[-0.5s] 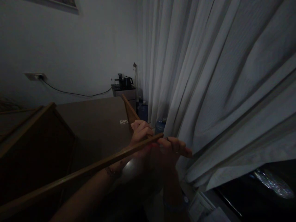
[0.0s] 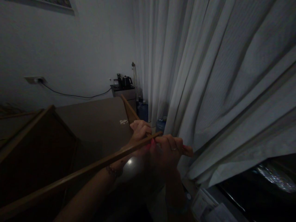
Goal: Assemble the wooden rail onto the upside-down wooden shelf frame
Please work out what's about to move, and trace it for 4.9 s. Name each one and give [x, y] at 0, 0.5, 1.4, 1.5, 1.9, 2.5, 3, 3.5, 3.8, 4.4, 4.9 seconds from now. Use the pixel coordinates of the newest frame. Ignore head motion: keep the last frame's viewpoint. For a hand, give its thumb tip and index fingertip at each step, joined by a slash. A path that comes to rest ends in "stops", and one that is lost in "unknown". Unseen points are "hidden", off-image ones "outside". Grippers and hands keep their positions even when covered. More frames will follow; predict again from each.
left hand: [152, 145]/[151, 137] [150, 152]/[151, 134] [151, 147]/[151, 135] [152, 147]/[152, 135] [149, 149]/[152, 137] [151, 142]/[155, 139] [152, 141]/[155, 138] [156, 146]/[154, 137] [158, 143]/[153, 139] stops
right hand: [155, 140]/[155, 144] [160, 141]/[159, 147] [155, 141]/[154, 145] [154, 141]/[154, 144] [153, 139]/[155, 144] [153, 140]/[159, 128] [154, 139]/[156, 131] [154, 139]/[155, 131] [155, 140]/[160, 130] [171, 152]/[167, 134] [165, 155]/[163, 149]

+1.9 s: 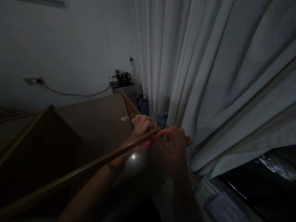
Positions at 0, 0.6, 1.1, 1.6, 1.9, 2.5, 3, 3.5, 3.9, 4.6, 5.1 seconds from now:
flat wooden shelf panel: [132, 112] [130, 112] [128, 111] [129, 112] [129, 111] [128, 112] stops
left hand: [151, 144]/[154, 131] [153, 137]/[156, 134] [153, 135]/[156, 133] [158, 141]/[156, 132] [160, 137]/[155, 133] [159, 136]/[154, 134] [159, 136]/[154, 134] [158, 137]/[155, 133] [160, 140]/[155, 133] [165, 138]/[156, 133] [163, 136]/[155, 134]
right hand: [154, 134]/[157, 138] [154, 135]/[161, 122] [156, 134]/[157, 126] [156, 134]/[157, 126] [156, 134]/[162, 125] [174, 146]/[168, 128] [168, 149]/[165, 143] [167, 148]/[164, 142] [160, 147]/[158, 139] [164, 153]/[153, 154] [163, 160]/[153, 152]

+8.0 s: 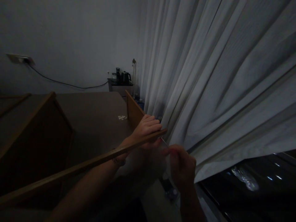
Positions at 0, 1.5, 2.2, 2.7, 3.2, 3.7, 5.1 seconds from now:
flat wooden shelf panel: [135, 113] [135, 113] [136, 112] [135, 113] [138, 113] [140, 111] [143, 112]
right hand: [170, 150]/[163, 156] [169, 151]/[162, 150] [176, 148]/[169, 145] [175, 150]/[161, 154] [170, 152]/[163, 156] [167, 153]/[162, 149] [167, 151]/[159, 153]

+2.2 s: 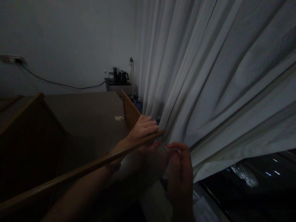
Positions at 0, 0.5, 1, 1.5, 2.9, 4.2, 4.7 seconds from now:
flat wooden shelf panel: [131, 113] [131, 114] [133, 113] [136, 112] [138, 112] hidden [135, 111]
left hand: [162, 144]/[155, 137] [159, 141]/[153, 137] [160, 142]/[154, 138] [159, 138]/[153, 138] [159, 137]/[152, 137] unknown
right hand: [175, 151]/[167, 148] [174, 154]/[158, 158] [168, 155]/[161, 160] [165, 157]/[159, 153] [165, 155]/[156, 157] [169, 161]/[162, 157] [169, 160]/[163, 165]

